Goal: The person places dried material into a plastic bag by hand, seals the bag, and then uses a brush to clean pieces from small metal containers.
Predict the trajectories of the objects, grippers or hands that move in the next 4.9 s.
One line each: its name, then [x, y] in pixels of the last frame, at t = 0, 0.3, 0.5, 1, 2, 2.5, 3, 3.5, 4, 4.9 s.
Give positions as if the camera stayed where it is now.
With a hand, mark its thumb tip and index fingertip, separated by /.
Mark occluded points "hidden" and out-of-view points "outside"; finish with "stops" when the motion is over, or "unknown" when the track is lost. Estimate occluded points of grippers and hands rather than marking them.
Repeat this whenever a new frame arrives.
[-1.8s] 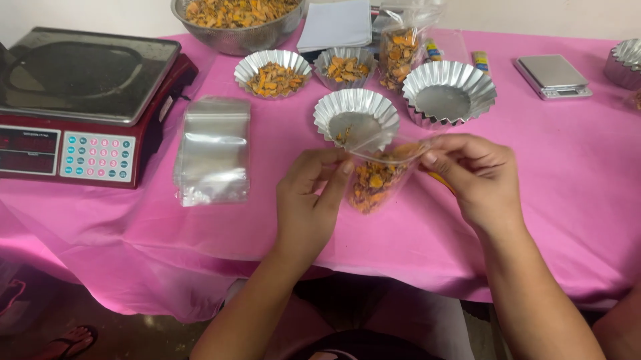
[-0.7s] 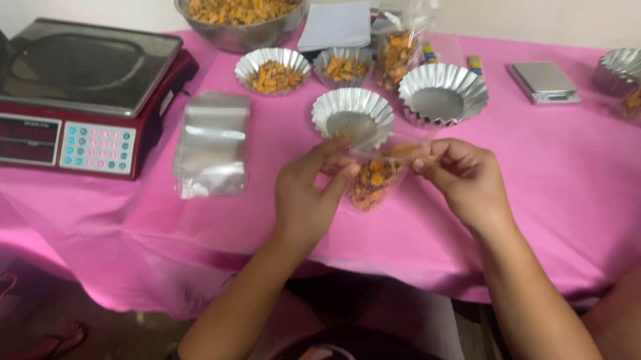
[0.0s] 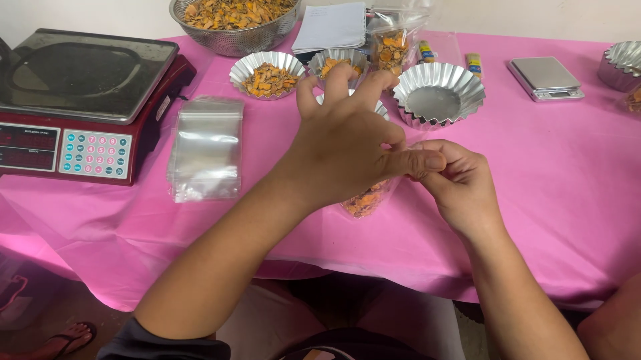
clear zip bag of dried orange pieces: [369, 192] [365, 191] [369, 180] [368, 177] [368, 178] [367, 179] [368, 173] [366, 174] [369, 176] [366, 162]
left hand: [431, 162]/[394, 162] [430, 168]/[387, 163] [430, 122]/[375, 148] [373, 151]/[384, 144] [374, 135]/[388, 91] [357, 141]/[379, 135] [399, 110]/[398, 91] [350, 155]/[349, 143] [364, 145]/[361, 128] [344, 147]/[341, 144]
right hand: [408, 163]/[402, 153] [410, 161]/[410, 164] [408, 161]/[405, 153] [403, 164]/[400, 156] [404, 161]/[404, 156] [403, 162]/[403, 155] [404, 162]/[406, 151] [410, 149]/[411, 145] [410, 143]/[408, 139] [403, 176]/[393, 160]

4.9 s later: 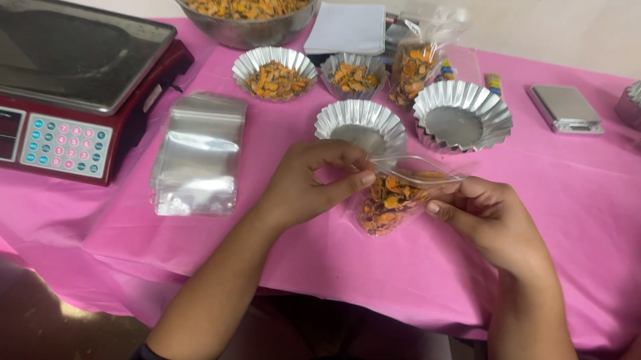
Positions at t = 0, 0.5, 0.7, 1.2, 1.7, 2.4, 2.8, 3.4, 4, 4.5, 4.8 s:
clear zip bag of dried orange pieces: [393, 194] [401, 185] [394, 193] [394, 182] [386, 189] [386, 213] [384, 216] [391, 224] [397, 232] [400, 236] [390, 231]
left hand: [371, 177]/[368, 172] [371, 179]/[372, 169] [370, 187]/[374, 180] [398, 216]/[385, 164] [376, 177]/[386, 167] [400, 193]/[399, 182] [396, 194]/[394, 192] [403, 202]/[399, 204] [398, 191]/[397, 193] [412, 208]/[409, 195] [400, 193]/[402, 189]
right hand: [431, 211]/[421, 192] [431, 199]/[433, 187] [426, 202]/[425, 196] [397, 215]/[414, 193] [435, 183]/[478, 166] [419, 205]/[424, 186] [414, 201]/[417, 187] [404, 204]/[407, 201] [411, 199]/[415, 200] [413, 203]/[417, 203] [409, 200]/[409, 200]

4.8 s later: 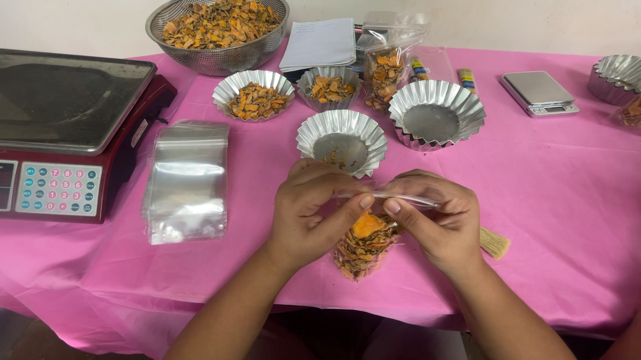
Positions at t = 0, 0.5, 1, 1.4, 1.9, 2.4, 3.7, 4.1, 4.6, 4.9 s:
left hand: [370, 195]/[372, 191] [368, 202]/[361, 210] [358, 197]/[358, 193] [366, 205]/[363, 208] [373, 216]/[369, 214] [378, 220]/[377, 223] [367, 210]/[360, 210] [366, 204]/[360, 205] [365, 205]/[366, 198] [371, 207]/[363, 198]
right hand: [382, 201]/[383, 200] [387, 202]/[389, 202] [391, 202]/[391, 200] [393, 204]/[395, 209] [384, 220]/[389, 214] [385, 218]/[390, 220] [395, 229]/[397, 201] [403, 204]/[405, 202] [393, 221]/[398, 197] [391, 209]/[393, 206]

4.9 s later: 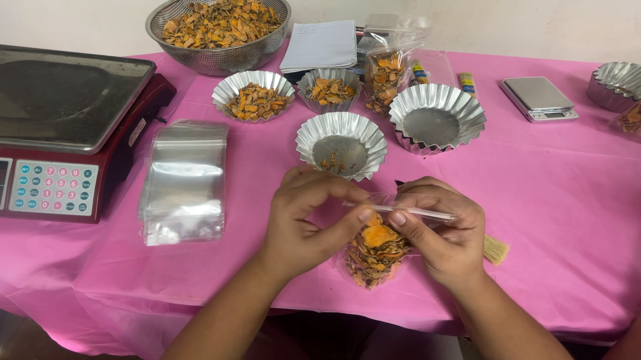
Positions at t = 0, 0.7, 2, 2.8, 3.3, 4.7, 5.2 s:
clear zip bag of dried orange pieces: [378, 241] [376, 244] [363, 218] [365, 192] [360, 196] [363, 175] [366, 176]
left hand: [371, 211]/[363, 202] [372, 213]/[373, 207] [341, 188]/[337, 188] [342, 187]/[347, 170] [334, 174]/[338, 156] [328, 180]/[338, 164] [331, 181]/[341, 167]
right hand: [392, 213]/[393, 210] [387, 218]/[391, 214] [371, 230]/[374, 190] [376, 209]/[376, 182] [373, 232]/[377, 201] [389, 193]/[388, 178] [388, 194]/[392, 180]

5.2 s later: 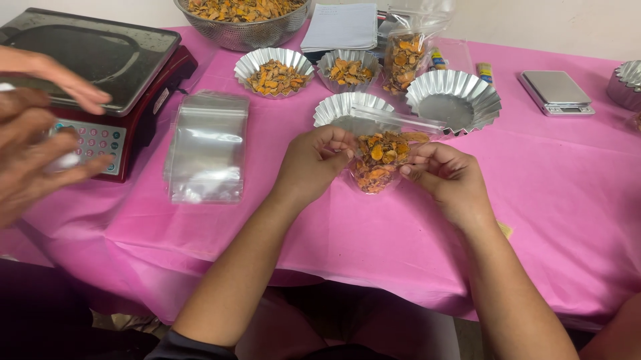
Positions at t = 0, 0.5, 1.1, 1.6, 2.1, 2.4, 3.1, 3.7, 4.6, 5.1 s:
clear zip bag of dried orange pieces: [382, 153] [383, 154] [397, 156] [401, 155] [398, 154] [397, 153] [395, 145] [382, 159] stops
left hand: [347, 156]/[358, 143] [351, 164]/[357, 152] [359, 161]/[362, 156] [360, 155]/[365, 154] [356, 157]/[360, 153] [357, 156]/[361, 152] [358, 148]/[360, 139] [353, 155]/[358, 133] [350, 163]/[359, 141] [351, 163]/[359, 147]
right hand: [401, 172]/[406, 158] [398, 174]/[398, 155] [406, 166]/[410, 154] [410, 168]/[414, 152] [408, 167]/[410, 150] [408, 167]/[411, 150] [411, 161]/[424, 154] [393, 174]/[395, 158] [394, 173]/[398, 159] [390, 176]/[393, 167]

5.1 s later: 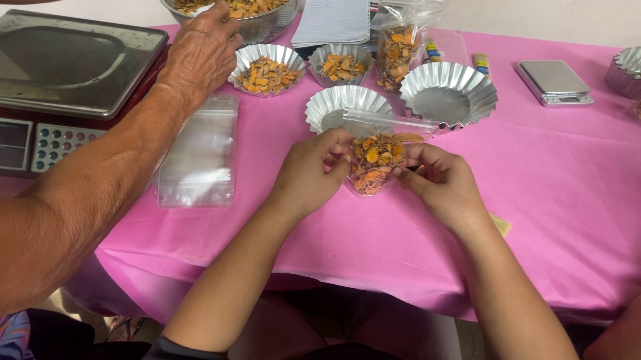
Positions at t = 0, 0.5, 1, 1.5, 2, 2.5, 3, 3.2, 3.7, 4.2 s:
clear zip bag of dried orange pieces: [379, 154] [378, 151] [378, 150] [376, 154] [378, 152] [374, 158] [375, 157] [383, 152] [370, 156] [374, 136]
left hand: [344, 160]/[352, 143] [342, 157]/[351, 141] [342, 149]/[353, 130] [340, 147]/[349, 129] [343, 145]/[350, 129] [353, 173]/[356, 151] [349, 175]/[356, 150] [346, 166]/[355, 148] [340, 160]/[352, 140] [340, 147]/[349, 140]
right hand: [385, 172]/[387, 163] [381, 168]/[386, 161] [395, 163]/[398, 151] [402, 158]/[404, 153] [407, 157]/[415, 150] [370, 191]/[379, 186] [373, 195]/[382, 191] [366, 186]/[380, 179] [384, 191]/[385, 182] [391, 167]/[389, 157]

